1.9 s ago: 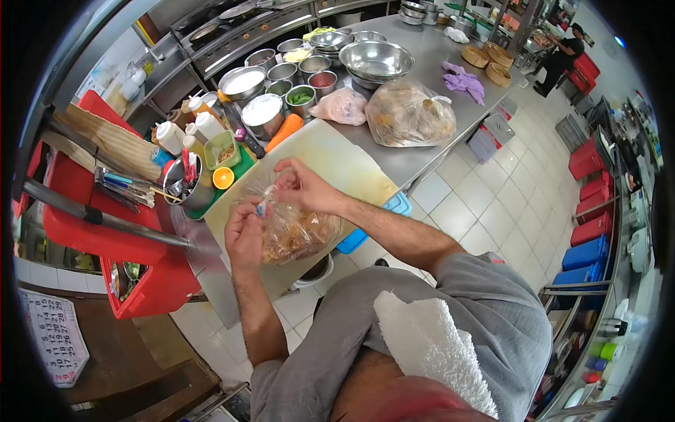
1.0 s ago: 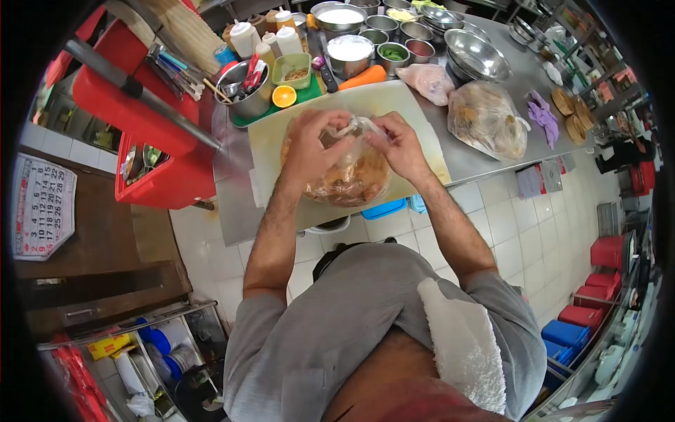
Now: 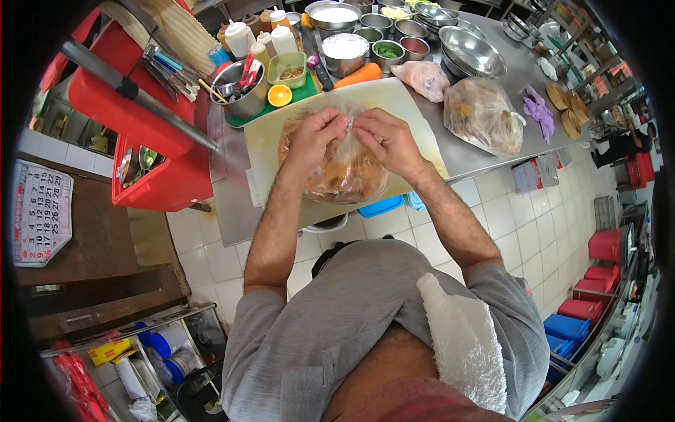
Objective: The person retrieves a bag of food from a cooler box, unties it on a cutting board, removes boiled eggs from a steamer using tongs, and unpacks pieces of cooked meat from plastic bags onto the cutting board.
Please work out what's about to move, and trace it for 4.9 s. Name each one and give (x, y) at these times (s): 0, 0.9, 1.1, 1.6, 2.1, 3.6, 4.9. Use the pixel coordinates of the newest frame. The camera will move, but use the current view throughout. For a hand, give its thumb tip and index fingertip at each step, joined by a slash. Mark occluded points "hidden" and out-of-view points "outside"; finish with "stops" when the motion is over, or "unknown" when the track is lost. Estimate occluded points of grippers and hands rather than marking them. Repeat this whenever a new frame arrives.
clear plastic bag of browned cooked meat: (337, 165) (328, 159) (318, 157) (318, 157) hidden hidden hidden
left hand: (344, 118)/(348, 126) (377, 121)/(377, 116) (462, 124)/(459, 116) (577, 184)/(577, 179) (610, 183)/(610, 180) (610, 103)/(609, 101) outside
right hand: (358, 134)/(355, 125) (408, 137)/(411, 133) (491, 168)/(493, 160) (575, 221)/(575, 219) (585, 255)/(583, 255) (610, 130)/(609, 130) (564, 30)/(562, 30)

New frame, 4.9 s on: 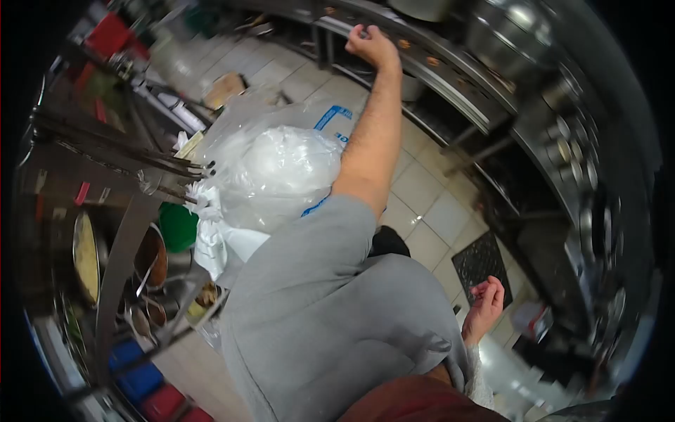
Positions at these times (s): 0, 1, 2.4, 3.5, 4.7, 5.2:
long metal tongs: hidden (199, 115) (254, 16) (608, 94) (575, 29) (583, 30)
domed steel steamer lid: (519, 23) (519, 23) (519, 23) (529, 24) outside (515, 1)
left hand: (371, 27)/(359, 27) (206, 91)/(196, 114) (260, 4)/(252, 15) outside outside unknown
right hand: (493, 284)/(489, 277) (425, 59)/(423, 62) (270, 19)/(240, 24) unknown

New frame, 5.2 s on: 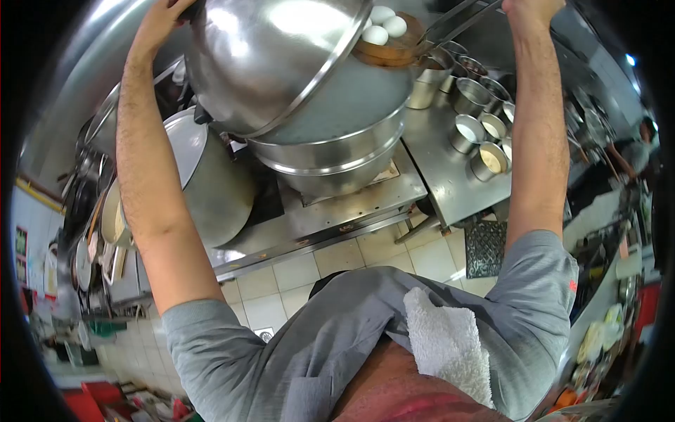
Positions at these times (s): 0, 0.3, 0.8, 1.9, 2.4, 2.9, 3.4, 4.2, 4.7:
long metal tongs: (469, 16) (579, 148) outside outside hidden hidden outside outside outside
domed steel steamer lid: (276, 58) (295, 70) (326, 72) hidden (308, 130) stops
dark bamboo steamer basket of boiled eggs: (388, 38) (466, 99) (452, 355) outside outside outside stops
left hand: outside outside outside/(326, 2) outside outside outside outside outside outside

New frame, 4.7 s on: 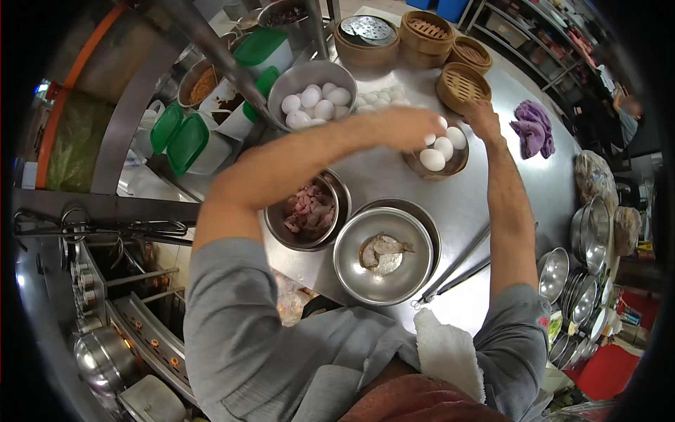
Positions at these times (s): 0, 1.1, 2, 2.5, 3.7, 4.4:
light bamboo steamer basket: (463, 88) (515, 150) (505, 165) (302, 351) (93, 341) (65, 327)
three white eggs: hidden (328, 110) (314, 240) (307, 360) (91, 346) (64, 329)
left hand: (421, 146)/(442, 135) (337, 122)/(340, 97) (351, 93)/(372, 58) (301, 370)/(338, 360) (73, 366)/(70, 365) (77, 380)/(77, 380)
right hand: (468, 117)/(469, 102) (506, 181)/(516, 178) (495, 215)/(507, 207) (326, 384)/(318, 389) (102, 347)/(96, 348) (67, 324)/(65, 323)

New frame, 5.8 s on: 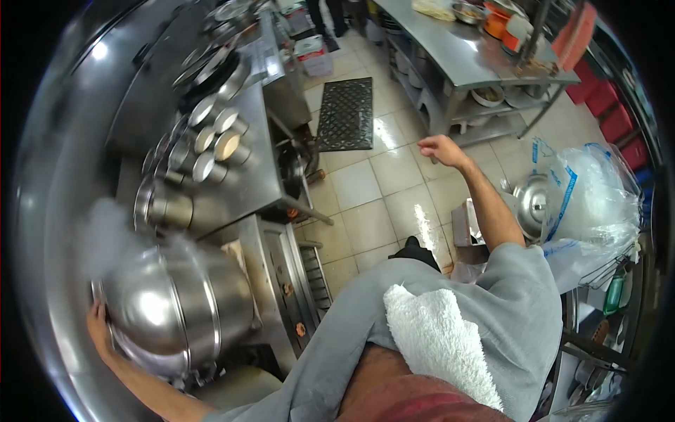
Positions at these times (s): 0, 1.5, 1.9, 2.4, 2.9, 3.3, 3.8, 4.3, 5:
left hand: (98, 306)/(95, 301) (580, 86)/(582, 85) (592, 75)/(590, 77) (617, 95)/(615, 95) unknown
right hand: (421, 151)/(418, 143) (567, 152)/(566, 155) (577, 158)/(575, 160) (601, 160)/(600, 161) (634, 173)/(632, 175) (642, 225)/(639, 227) (640, 271)/(637, 273) (634, 312)/(631, 311) unknown

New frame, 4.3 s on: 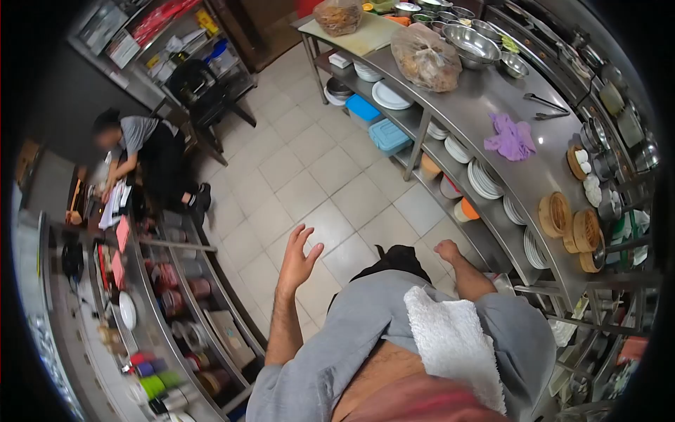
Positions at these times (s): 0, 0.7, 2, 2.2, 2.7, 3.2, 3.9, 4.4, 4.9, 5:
left hand: (322, 246)/(312, 229) (286, 87)/(282, 83) outside outside outside outside outside stops
right hand: (434, 249)/(438, 249) (342, 66)/(346, 66) outside outside outside outside stops

